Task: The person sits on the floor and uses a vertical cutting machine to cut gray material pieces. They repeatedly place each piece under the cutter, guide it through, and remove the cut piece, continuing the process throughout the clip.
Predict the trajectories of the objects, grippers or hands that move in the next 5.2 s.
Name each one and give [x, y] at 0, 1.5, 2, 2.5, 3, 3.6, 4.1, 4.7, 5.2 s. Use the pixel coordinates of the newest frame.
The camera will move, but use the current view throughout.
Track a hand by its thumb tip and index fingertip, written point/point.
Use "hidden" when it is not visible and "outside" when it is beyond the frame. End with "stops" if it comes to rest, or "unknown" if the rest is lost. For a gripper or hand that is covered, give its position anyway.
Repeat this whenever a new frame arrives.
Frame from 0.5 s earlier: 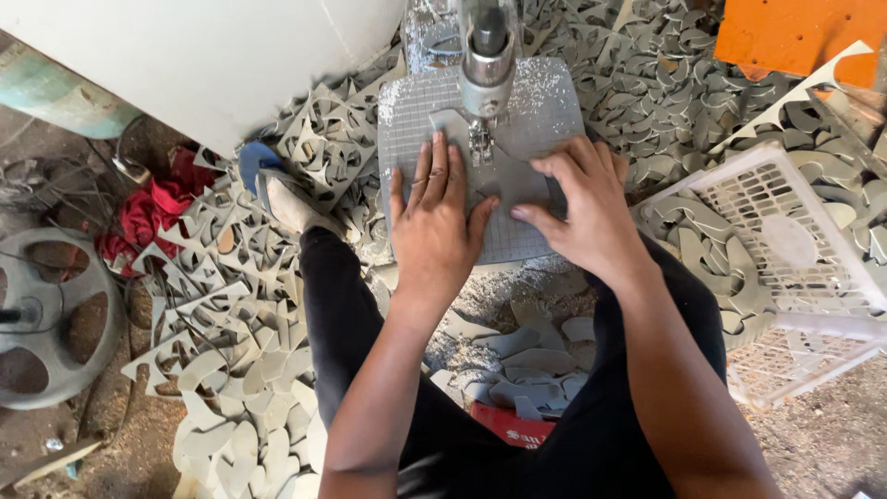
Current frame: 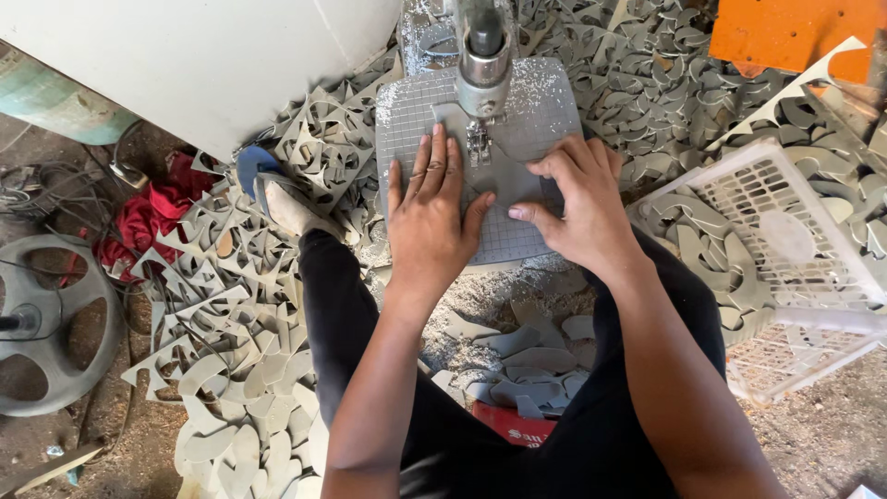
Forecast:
curved gray material piece: [496, 172] [491, 171] [488, 174] [487, 173] [489, 163] [491, 149] [495, 137] [500, 129] [501, 122]
left hand: [490, 195]/[449, 139] [483, 186]/[464, 113] [485, 187]/[457, 131] [498, 213]/[459, 160] [486, 205]/[458, 154] [481, 201]/[454, 150] [479, 195]/[452, 145] [475, 188]/[451, 140] [475, 179]/[463, 139]
right hand: [509, 213]/[533, 168] [476, 207]/[515, 183] [494, 207]/[520, 174] [524, 195]/[509, 154] [521, 193]/[506, 152] [520, 192]/[508, 153] [519, 193]/[509, 150] stops

